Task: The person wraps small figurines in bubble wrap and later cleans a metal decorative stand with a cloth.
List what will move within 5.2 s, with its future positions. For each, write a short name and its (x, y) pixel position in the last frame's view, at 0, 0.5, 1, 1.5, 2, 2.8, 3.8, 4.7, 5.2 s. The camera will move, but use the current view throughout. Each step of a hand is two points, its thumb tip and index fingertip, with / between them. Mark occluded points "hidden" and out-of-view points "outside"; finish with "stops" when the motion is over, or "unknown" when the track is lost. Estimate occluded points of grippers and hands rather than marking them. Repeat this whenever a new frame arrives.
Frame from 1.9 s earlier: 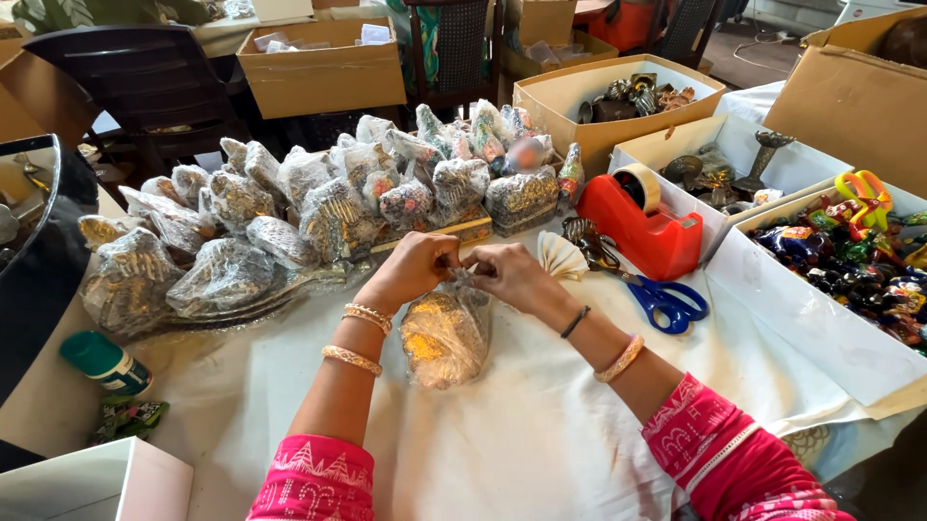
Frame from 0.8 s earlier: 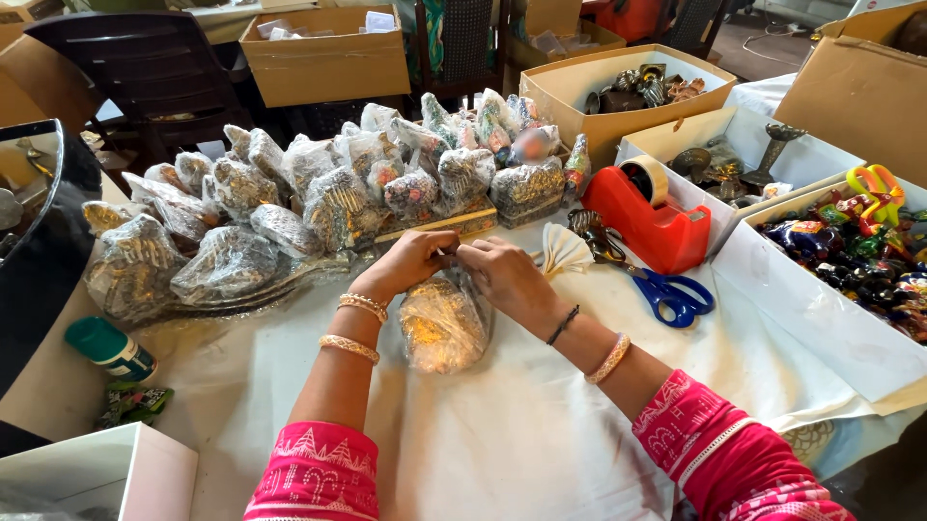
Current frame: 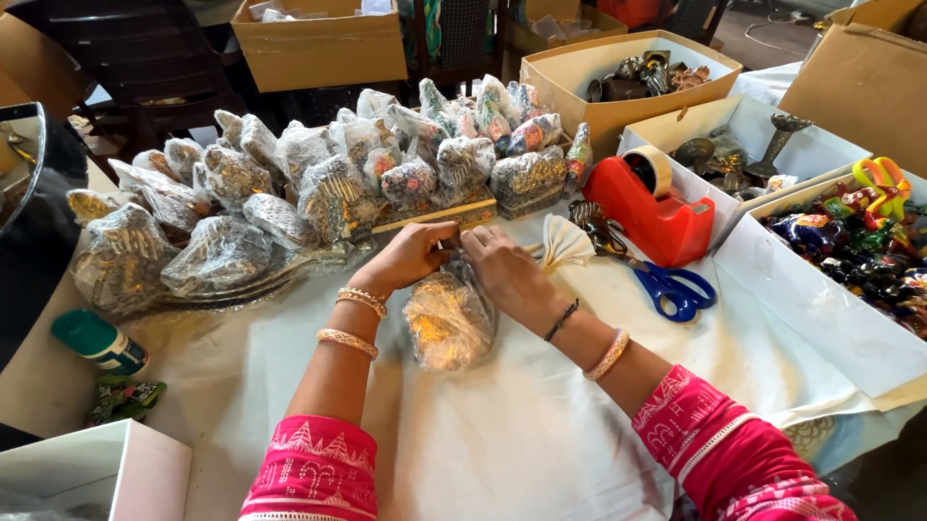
strip of clear tape: hidden hidden hidden hidden (676, 191) (695, 212) (464, 249) (459, 252) (457, 254)
right hand: (473, 260)/(470, 244) (480, 262)/(477, 249) (477, 261)/(475, 251) (612, 169)/(621, 170) (683, 198)/(689, 192) (702, 216)/(708, 213) (470, 245)/(479, 243) (464, 261)/(469, 250) (469, 260)/(472, 256)

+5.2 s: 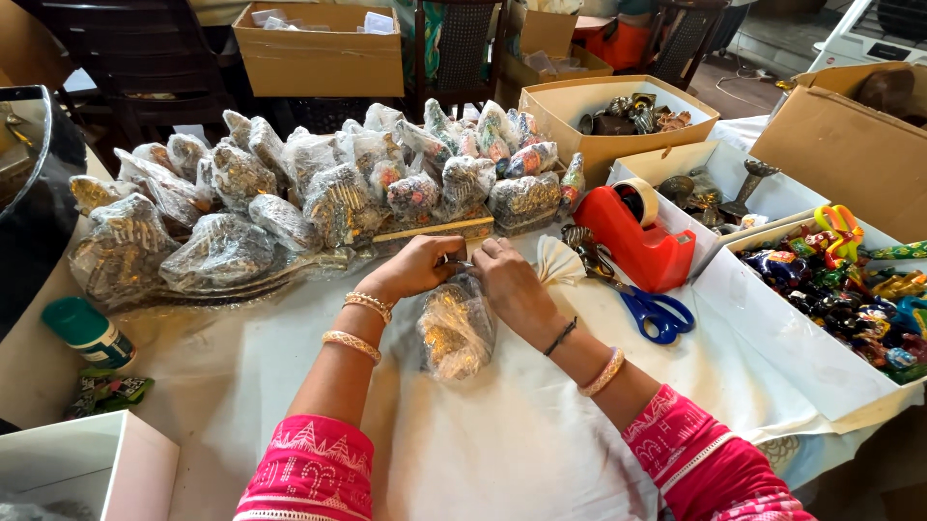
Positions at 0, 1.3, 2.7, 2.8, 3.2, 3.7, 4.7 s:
bubble-wrapped brass figurine: (455, 326) (455, 326) (448, 228) (427, 219) (214, 297) outside outside
left hand: (458, 270)/(459, 258) (457, 271)/(455, 258) (407, 196)/(432, 196) (383, 188)/(405, 183) (62, 318)/(175, 267) outside outside
right hand: (477, 271)/(481, 267) (472, 275)/(478, 268) (465, 260)/(453, 282) (461, 254)/(451, 280) (460, 239)/(438, 277) (312, 331)/(298, 331) outside

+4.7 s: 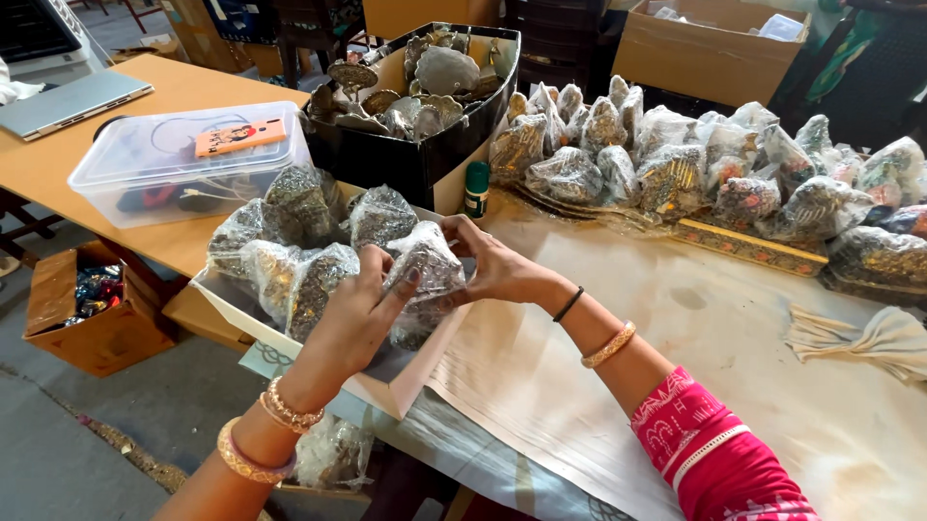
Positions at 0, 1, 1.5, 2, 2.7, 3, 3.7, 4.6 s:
bubble-wrapped brass figurine: (423, 278) (417, 292) (399, 297) (399, 278) (410, 283) (413, 282) (385, 280) hidden
bubble-wrapped brass figurine: (319, 294) (319, 294) (319, 294) (341, 288) (343, 291) (344, 300) (344, 300) hidden
left hand: (415, 274)/(388, 272) (400, 291)/(397, 261) (346, 275)/(345, 228) (310, 281)/(334, 261) (300, 296)/(335, 258) (316, 259)/(335, 226) (368, 239)/(375, 203) (702, 179)/(705, 155)
right hand: (441, 307)/(430, 227) (443, 326)/(428, 246) (432, 307)/(419, 233) (394, 315)/(385, 250) (425, 308)/(395, 246) (421, 314)/(418, 219) (424, 304)/(422, 225) (844, 330)/(857, 320)

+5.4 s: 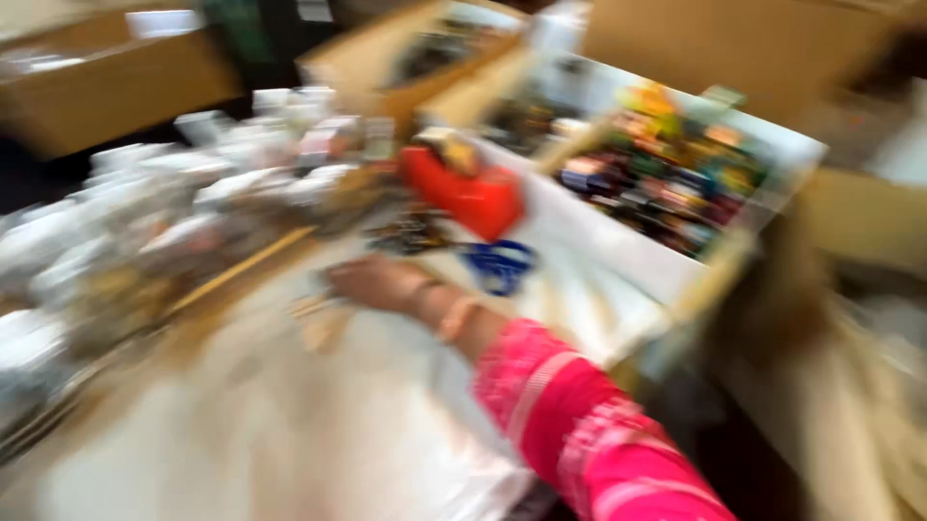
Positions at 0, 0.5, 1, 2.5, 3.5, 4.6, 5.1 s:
metal peacock stand: hidden hidden hidden outside outside (164, 262) (139, 258)
cream cleaning cloth: (324, 313) (337, 314) (345, 317) (310, 319) (289, 319) (161, 371) (161, 371)
right hand: (353, 292)/(334, 281) (330, 291)/(329, 275) (388, 290)/(380, 287) (350, 284)/(359, 274) (326, 280)/(338, 269) (231, 198)/(246, 214) (190, 256)/(181, 237)

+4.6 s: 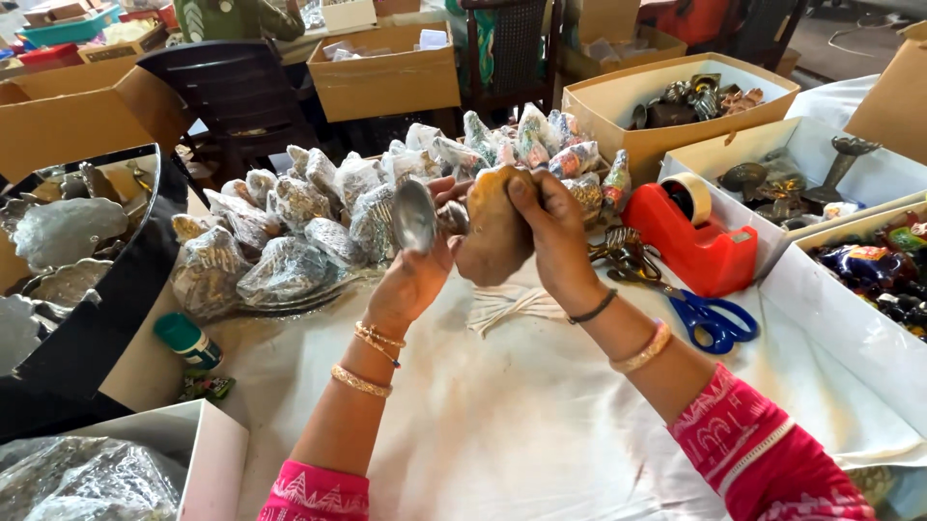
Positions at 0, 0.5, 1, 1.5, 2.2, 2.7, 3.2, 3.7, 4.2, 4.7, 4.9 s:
metal peacock stand: (461, 221) (438, 213) (455, 223) (457, 224) (457, 236) (454, 230) (454, 228) (404, 230) (463, 176) (437, 252) (458, 274)
cream cleaning cloth: (513, 304) (513, 304) (513, 304) (513, 304) (513, 304) (513, 304) (513, 304) (513, 304) (513, 304) (508, 308) (528, 281)
left hand: (411, 247)/(443, 183) (457, 242)/(436, 192) (494, 253)/(459, 195) (496, 251)/(459, 189) (463, 246)/(448, 212) (453, 239)/(446, 218) (445, 238)/(446, 218) (449, 239)/(465, 215) (431, 208)/(396, 186) (411, 222)/(410, 220) (435, 237)/(439, 240)
right hand: (519, 184)/(518, 200) (481, 223)/(484, 205) (496, 246)/(490, 219) (495, 242)/(488, 219) (506, 213)/(498, 209) (488, 240)/(481, 219) (480, 235)/(477, 226) (482, 222)/(470, 226) (506, 214)/(490, 217) (534, 323)/(512, 306) (534, 280)/(531, 271)

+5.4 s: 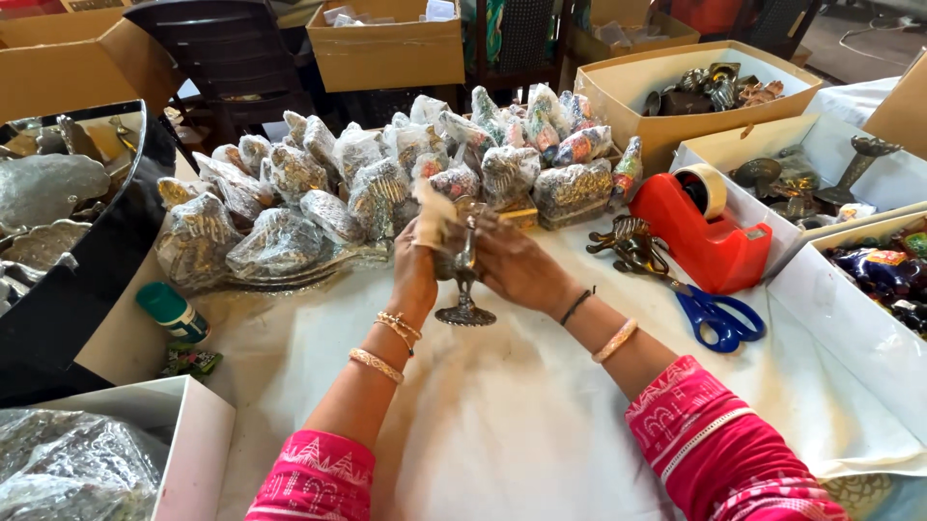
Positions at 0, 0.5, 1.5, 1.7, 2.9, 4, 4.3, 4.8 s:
metal peacock stand: (463, 263) (465, 261) (459, 240) (449, 219) (425, 187) (480, 209) (497, 201) (429, 188)
cream cleaning cloth: (435, 214) (462, 178) (500, 238) (519, 187) (435, 249) (495, 244) (513, 231) (488, 241)
left hand: (431, 220)/(440, 212) (437, 211)/(451, 215) (454, 210)/(450, 210) (432, 213)/(437, 212) (429, 201)/(414, 207) (457, 215)/(445, 193) (454, 229)/(450, 186) (390, 188)/(398, 182)
right hand: (472, 269)/(451, 238) (496, 234)/(481, 199) (510, 193)/(507, 204) (547, 161)/(542, 154) (437, 281)/(437, 240) (459, 248)/(457, 243) (490, 229)/(493, 210) (460, 249)/(462, 211)

